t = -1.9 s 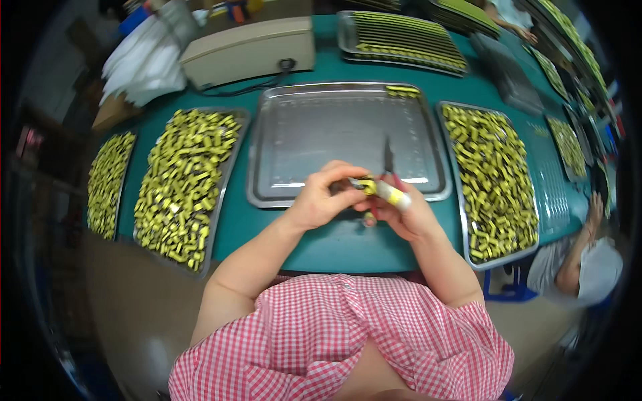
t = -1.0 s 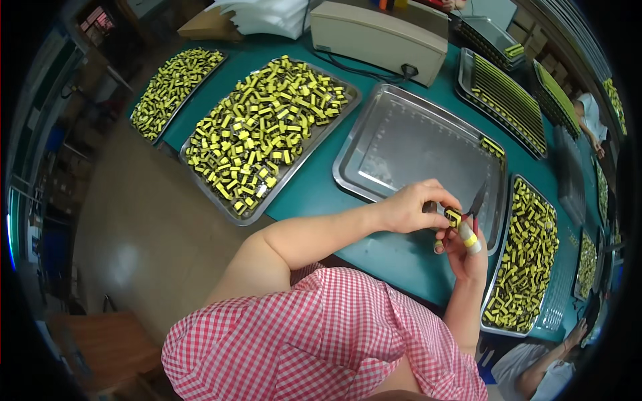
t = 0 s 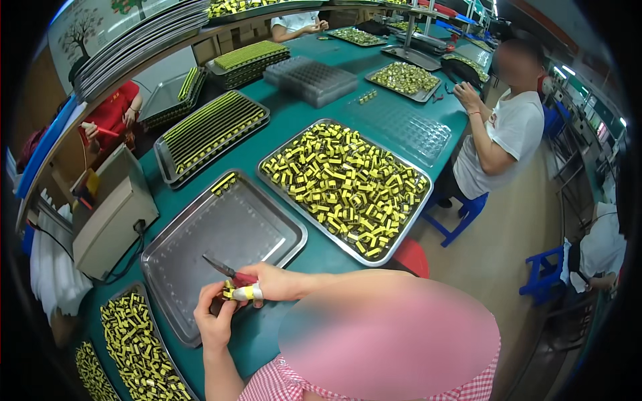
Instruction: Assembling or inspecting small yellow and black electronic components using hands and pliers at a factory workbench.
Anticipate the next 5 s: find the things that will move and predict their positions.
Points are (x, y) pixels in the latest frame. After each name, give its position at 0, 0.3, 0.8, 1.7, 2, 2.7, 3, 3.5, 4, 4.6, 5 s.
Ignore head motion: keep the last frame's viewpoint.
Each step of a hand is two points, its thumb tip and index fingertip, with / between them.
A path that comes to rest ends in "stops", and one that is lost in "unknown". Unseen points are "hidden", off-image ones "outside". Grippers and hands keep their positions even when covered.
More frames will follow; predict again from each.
red-handled needle-nose pliers: (233, 274) (230, 274) (234, 276) (251, 257) (259, 265) (253, 313) (251, 316) (254, 321) (254, 324) (257, 317) (264, 237)
small yellow and black transformer: (230, 290) (229, 291) (229, 291) (248, 280) (243, 275) (235, 303) (234, 306) (237, 309) (235, 310) (243, 304) (258, 251)
small square brown gauge plate: (217, 305) (216, 304) (217, 305) (234, 294) (233, 299) (231, 312) (238, 312) (241, 315) (239, 316) (249, 316) (256, 315)
left hand: (232, 302)/(224, 284) (231, 302)/(224, 284) (232, 304)/(225, 286) (252, 292)/(240, 273) (208, 279)/(218, 266) (195, 291)/(221, 270) (206, 290)/(228, 270) (208, 294)/(235, 270) (202, 291)/(239, 269) (215, 288)/(225, 272) (298, 311)/(282, 299)
right hand: (233, 294)/(232, 293) (233, 295)/(232, 292) (234, 295)/(233, 293) (253, 279)/(248, 271) (252, 283)/(242, 267) (256, 302)/(238, 296) (260, 305)/(239, 298) (260, 307)/(241, 302) (259, 307)/(239, 303) (263, 305)/(241, 298) (257, 250)/(252, 246)

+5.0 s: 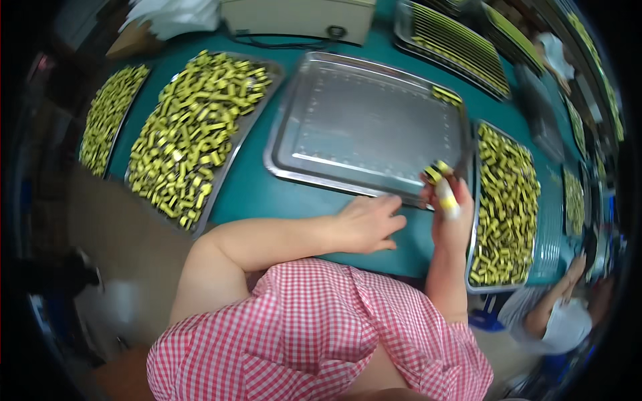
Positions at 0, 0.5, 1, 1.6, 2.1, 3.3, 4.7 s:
red-handled needle-nose pliers: (457, 175) (451, 158) (436, 157) (424, 159) (413, 154) (400, 153) (318, 149)
small yellow and black transformer: (431, 174) (421, 161) (372, 125) (404, 87) (412, 78) (422, 85) (422, 85)
left hand: (392, 246)/(395, 225) (392, 214)/(393, 192) (371, 131)/(370, 115) (403, 94)/(401, 81) (410, 82)/(413, 74) (384, 144)/(394, 141) (325, 129)/(306, 112)
right hand: (445, 178)/(434, 166) (440, 166)/(417, 158) (430, 157)/(402, 156) (414, 168)/(393, 160) (399, 165)/(388, 159) (434, 159)/(381, 152) (437, 167)/(420, 153)

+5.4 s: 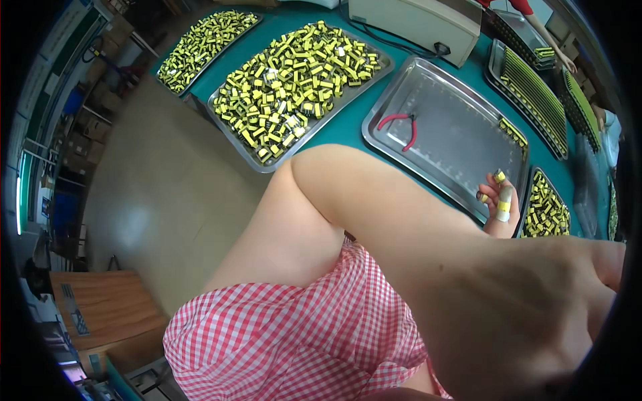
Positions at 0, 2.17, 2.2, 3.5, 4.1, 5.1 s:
left hand: (521, 325)/(529, 317) (500, 300)/(507, 291) (507, 289)/(514, 280) (514, 322)/(520, 317) (501, 327)/(507, 322) (507, 335)/(512, 331)

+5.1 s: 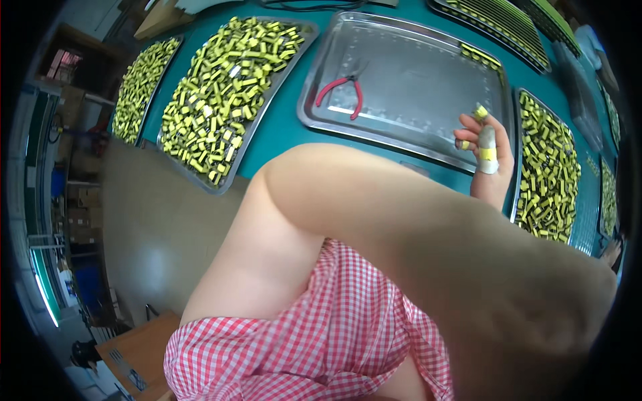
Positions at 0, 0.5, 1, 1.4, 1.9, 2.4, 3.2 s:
left hand: (508, 331)/(515, 325) (500, 316)/(507, 309) (508, 329)/(513, 322) (464, 301)/(494, 302) (327, 186)/(334, 174) (360, 130)/(372, 115) (316, 146)/(316, 132)
right hand: (483, 125)/(477, 110) (479, 126)/(472, 109) (476, 121)/(469, 105) (468, 128)/(474, 108) (420, 230)/(453, 202) (489, 294)/(494, 285) (436, 267)/(456, 261)

